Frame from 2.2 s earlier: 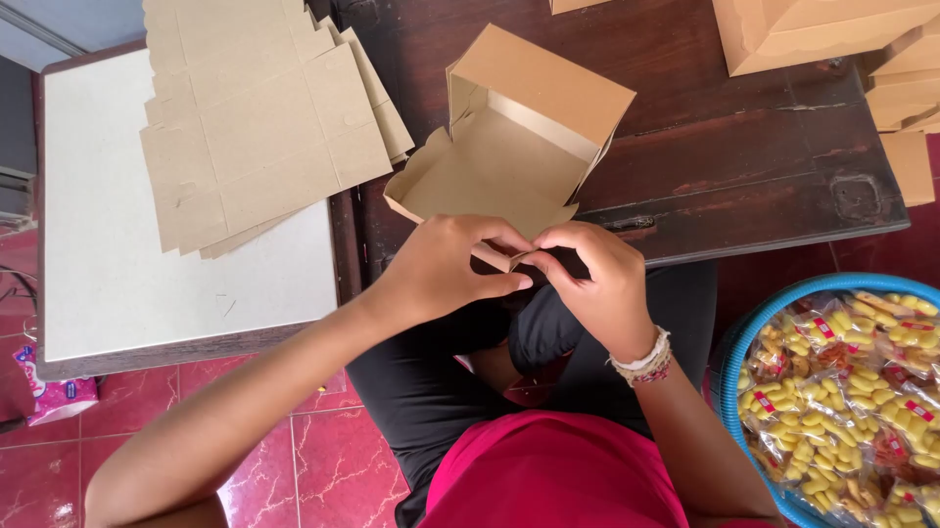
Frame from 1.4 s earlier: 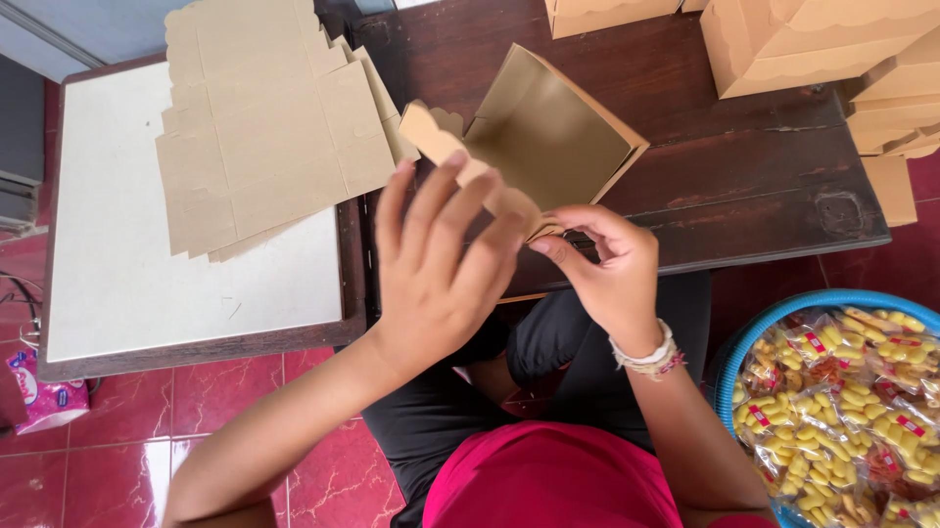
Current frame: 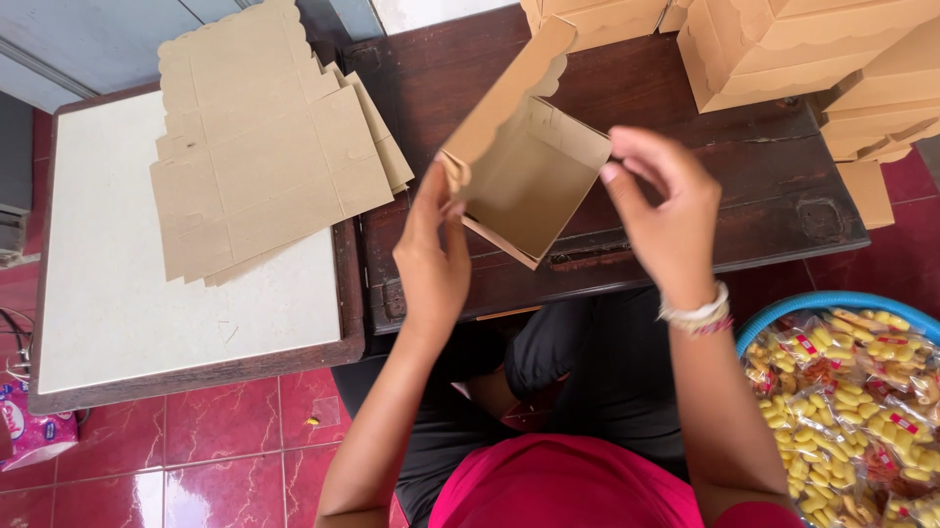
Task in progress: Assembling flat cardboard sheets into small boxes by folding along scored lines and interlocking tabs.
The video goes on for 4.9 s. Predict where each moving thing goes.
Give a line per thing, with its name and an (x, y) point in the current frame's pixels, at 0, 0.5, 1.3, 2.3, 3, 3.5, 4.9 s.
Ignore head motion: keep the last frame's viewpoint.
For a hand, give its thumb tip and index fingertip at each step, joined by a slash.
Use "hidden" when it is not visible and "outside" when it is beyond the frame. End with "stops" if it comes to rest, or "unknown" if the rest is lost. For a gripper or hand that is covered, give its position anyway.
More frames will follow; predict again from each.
brown cardboard box with scalloped lid: (521, 164) (514, 183) (525, 218) stops
left hand: (454, 210)/(436, 166) (414, 176)/(412, 138) (428, 193)/(448, 167) (437, 289)/(418, 269) (476, 292)/(443, 277) (477, 284)/(440, 267) (473, 279)/(452, 263)
right hand: (604, 165)/(614, 130) (593, 144)/(597, 107) (609, 163)/(591, 147) (607, 283)/(623, 265) (589, 289)/(606, 273) (578, 273)/(605, 269) (591, 267)/(625, 240)

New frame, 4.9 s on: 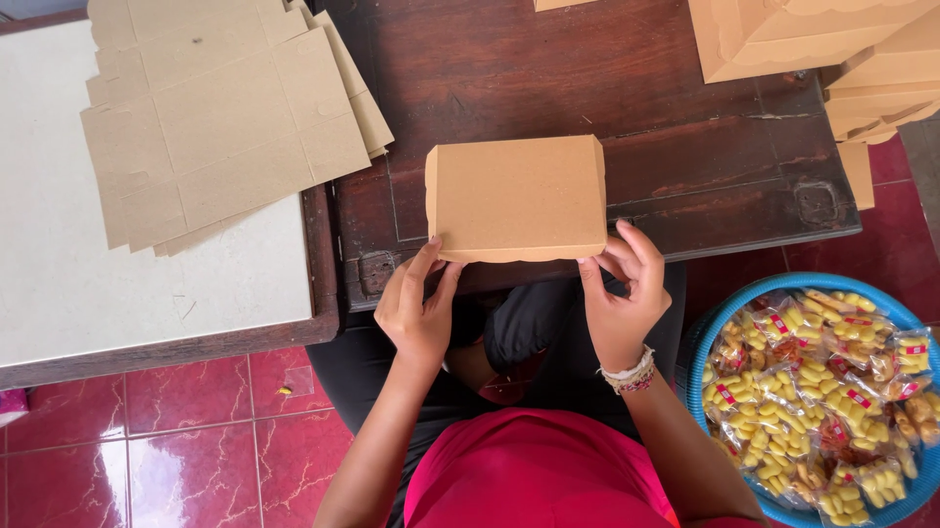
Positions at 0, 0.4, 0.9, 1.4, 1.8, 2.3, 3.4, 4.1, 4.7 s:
brown cardboard box with scalloped lid: (517, 199) (521, 197) (521, 190) (520, 193) (521, 194) (519, 202) (881, 121) (832, 102) (832, 102)
flat die-cut cardboard sheet: (214, 114) (214, 114) (214, 114) (214, 114) (214, 114) (214, 114) (214, 114) (214, 114) (213, 92)
left hand: (457, 256)/(435, 240) (537, 263)/(509, 233) (558, 254)/(566, 223) (495, 216)/(479, 160) (502, 220)/(496, 178) (502, 266)/(472, 197) (568, 260)/(554, 198) (554, 248)/(566, 218) (312, 188)/(294, 145)
right hand: (583, 248)/(623, 221) (584, 255)/(620, 249) (603, 260)/(625, 238) (565, 227)/(584, 167) (564, 234)/(578, 171) (576, 230)/(584, 170) outside outside (800, 163)/(840, 148)

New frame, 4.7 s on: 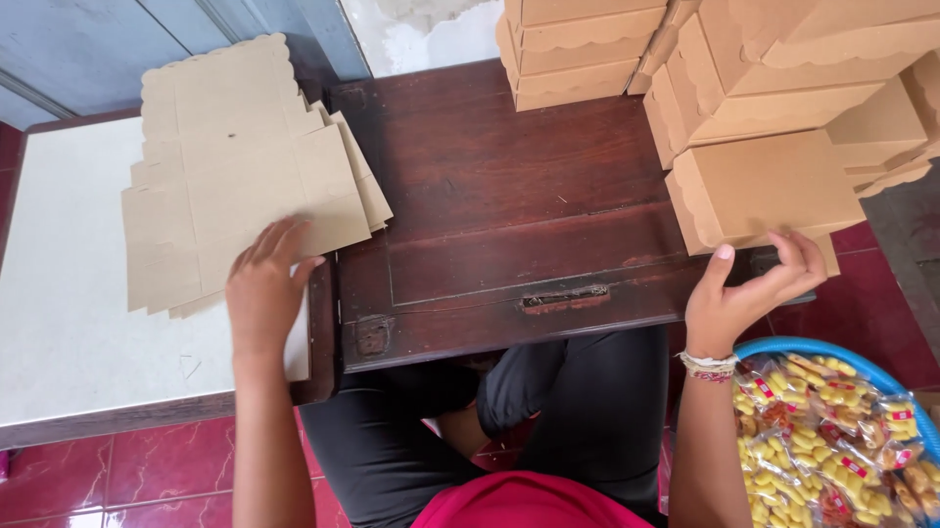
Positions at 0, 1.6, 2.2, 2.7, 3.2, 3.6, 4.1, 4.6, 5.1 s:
flat die-cut cardboard sheet: (238, 179) hidden (530, 318) (553, 341) (544, 345) (536, 344) (548, 351) (551, 354) (539, 343)
stack of flat cardboard sheets: (250, 186) (250, 186) (241, 203) (247, 198) (239, 172) (239, 181) (238, 191) (201, 188) (170, 192)
right hand: (733, 246)/(768, 233) (550, 280)/(649, 192) (730, 433)/(729, 389) (753, 445)/(751, 417) (722, 437)/(724, 430) (705, 437)/(708, 435) (710, 436)/(705, 436) (712, 433)/(709, 443) (714, 425)/(715, 422)

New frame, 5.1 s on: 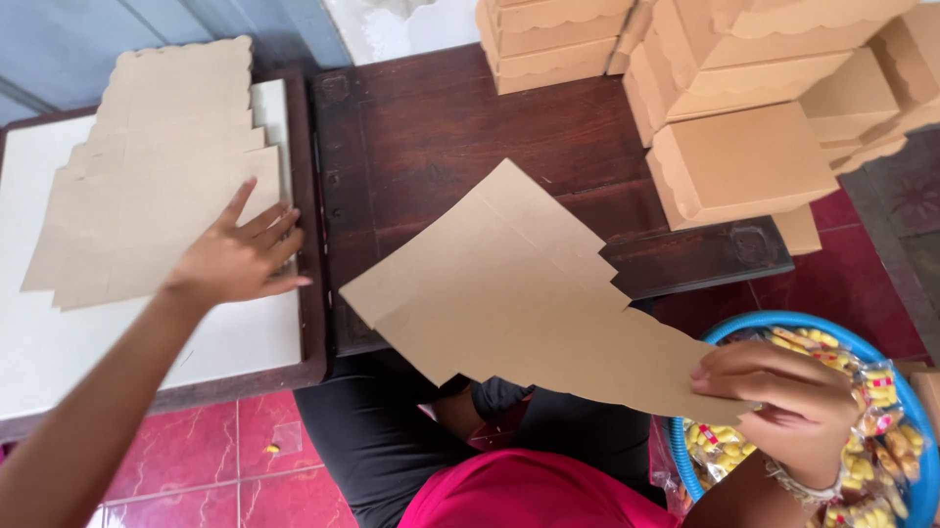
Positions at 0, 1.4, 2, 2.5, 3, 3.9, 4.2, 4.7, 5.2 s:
flat die-cut cardboard sheet: (529, 308) (417, 211) (414, 186) (413, 177) stops
left hand: (314, 284)/(304, 236) (362, 255)/(348, 221) (435, 310)/(444, 304) (461, 296)/(456, 298) (456, 280)/(449, 274) (412, 287)/(407, 269) (406, 286)/(425, 279) (412, 284)/(421, 271) (405, 280)/(400, 250)
right hand: (700, 385)/(701, 382) (457, 323)/(454, 328) (485, 296)/(482, 293) (483, 286)/(483, 286) (480, 269)/(483, 259) (512, 257)/(508, 258) (500, 271)/(493, 261) (478, 287)/(477, 239) (442, 299)/(434, 232)

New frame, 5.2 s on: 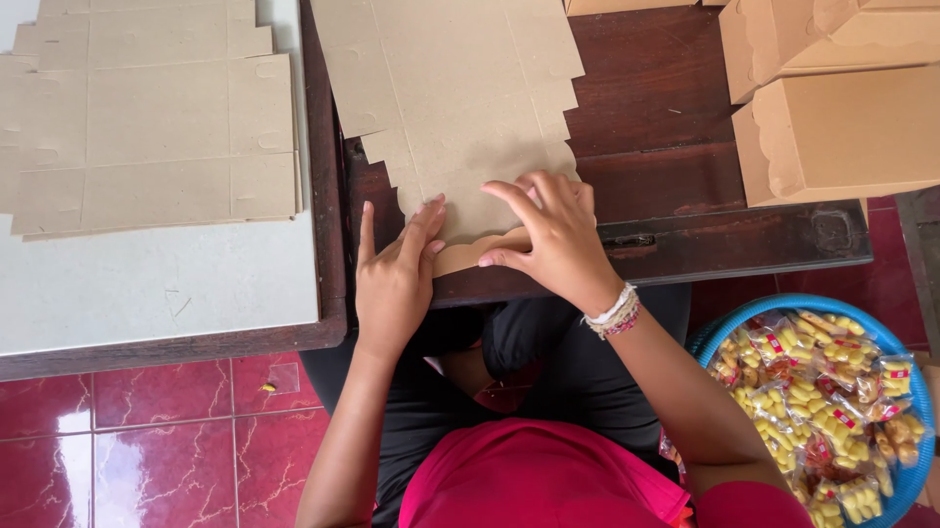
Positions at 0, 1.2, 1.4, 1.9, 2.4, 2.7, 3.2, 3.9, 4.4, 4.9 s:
left hand: (444, 240)/(440, 204) (452, 239)/(447, 213) (450, 238)/(449, 214) (449, 237)/(450, 216) (447, 238)/(451, 219) (446, 237)/(450, 220) (445, 236)/(446, 219) (444, 237)/(450, 220) (443, 237)/(451, 220) (471, 268)/(458, 240)
right hand: (482, 263)/(483, 186) (480, 265)/(503, 209) (505, 255)/(533, 205) (555, 235)/(587, 181) (556, 238)/(581, 171) (515, 251)/(526, 176) (443, 274)/(430, 201) (544, 247)/(551, 167) (572, 234)/(574, 202) (575, 227)/(582, 202)

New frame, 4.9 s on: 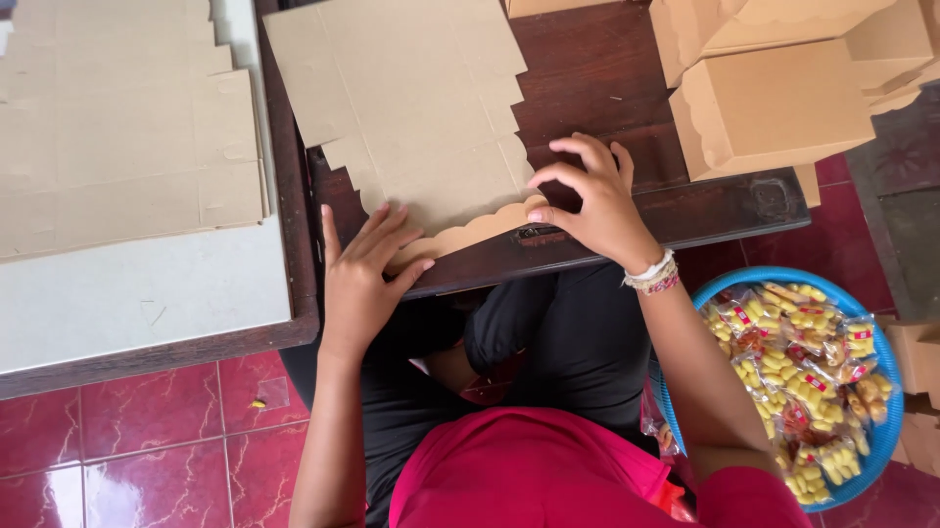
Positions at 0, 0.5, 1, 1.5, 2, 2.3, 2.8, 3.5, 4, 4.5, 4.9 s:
flat die-cut cardboard sheet: (411, 114) (416, 124) (415, 134) (425, 240) (558, 234) (548, 221) (535, 209) (539, 204) stops
left hand: (432, 254)/(417, 227) (438, 265)/(445, 267) (459, 281)/(470, 278) (281, 330)/(296, 351) (354, 291)/(374, 268) (393, 316)/(410, 305) (396, 301)/(390, 298) (396, 281)/(399, 270) (409, 293)/(404, 284) (400, 290)/(403, 289) (393, 296)/(403, 282)
right hand: (531, 210)/(535, 186) (572, 222)/(551, 218) (564, 208)/(556, 196) (549, 266)/(568, 222) (577, 294)/(535, 277) (550, 304)/(523, 275) (544, 295)/(514, 257) (544, 292)/(514, 257) stops

